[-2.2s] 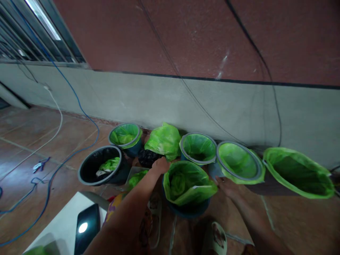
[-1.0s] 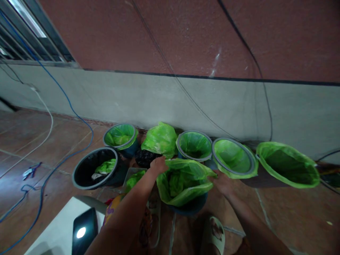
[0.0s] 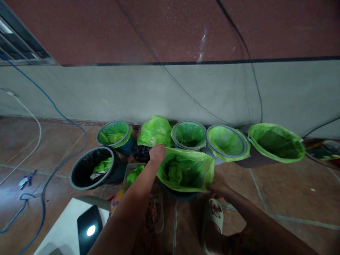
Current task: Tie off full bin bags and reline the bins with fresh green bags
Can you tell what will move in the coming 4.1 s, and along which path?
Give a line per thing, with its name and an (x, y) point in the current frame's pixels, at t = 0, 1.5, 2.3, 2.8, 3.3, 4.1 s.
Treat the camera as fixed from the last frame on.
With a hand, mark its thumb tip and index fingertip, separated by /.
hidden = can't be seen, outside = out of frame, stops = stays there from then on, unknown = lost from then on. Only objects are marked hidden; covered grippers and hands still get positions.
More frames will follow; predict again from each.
left hand: (164, 150)/(163, 151) (198, 149)/(200, 147) (179, 149)/(183, 155) (190, 156)/(191, 162) (195, 167)/(195, 173) (191, 152)/(192, 158)

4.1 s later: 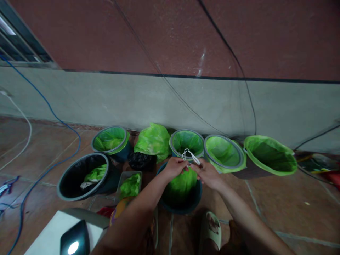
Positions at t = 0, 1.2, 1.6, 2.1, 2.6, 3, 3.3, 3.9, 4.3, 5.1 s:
left hand: (189, 162)/(190, 169) (191, 166)/(196, 164) (187, 164)/(190, 167) (179, 169)/(177, 174) (186, 158)/(185, 166) (191, 158)/(187, 168) (188, 156)/(186, 172) (188, 168)/(185, 166) (176, 159)/(176, 157) (194, 174)/(193, 180)
right hand: (191, 164)/(192, 166) (190, 168)/(186, 167) (195, 163)/(192, 165) (195, 165)/(195, 172) (194, 166)/(194, 173) (190, 163)/(186, 163) (188, 161)/(186, 165) (198, 154)/(201, 158) (196, 163)/(199, 159) (198, 156)/(197, 151)

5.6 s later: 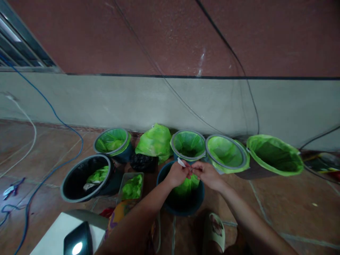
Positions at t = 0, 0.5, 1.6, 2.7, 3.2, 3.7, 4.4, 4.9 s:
green bin bag with white drawstring: (186, 185) (186, 182) (186, 182) (187, 189) (179, 194) (178, 178) (133, 144) (142, 147)
left hand: (191, 169)/(191, 170) (188, 171)/(189, 171) (188, 165)/(188, 167) (177, 192)/(180, 182) (185, 181)/(184, 185) (172, 169)/(167, 154) (139, 158)/(135, 156) (135, 154)/(126, 152)
right hand: (192, 171)/(190, 173) (193, 172)/(192, 175) (190, 165)/(189, 169) (194, 181)/(189, 172) (186, 189)/(182, 177) (186, 161)/(182, 162) (121, 135)/(123, 137) unknown

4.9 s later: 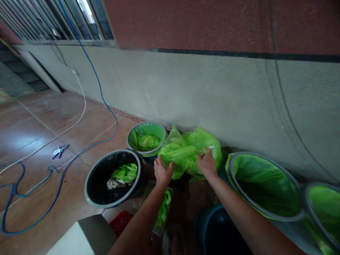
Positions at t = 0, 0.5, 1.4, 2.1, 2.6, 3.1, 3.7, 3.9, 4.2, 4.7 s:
green bin bag with white drawstring: (181, 156) (183, 155) (192, 157) (183, 157) stops
fresh green bin bag: (164, 207) (164, 207) (164, 207) (164, 207) (157, 199) (182, 184) hidden hidden hidden outside
left hand: (172, 164)/(161, 156) (187, 162)/(179, 149) (174, 172)/(167, 163) (158, 214)/(160, 213) (166, 218)/(158, 206) (172, 224)/(168, 223) unknown

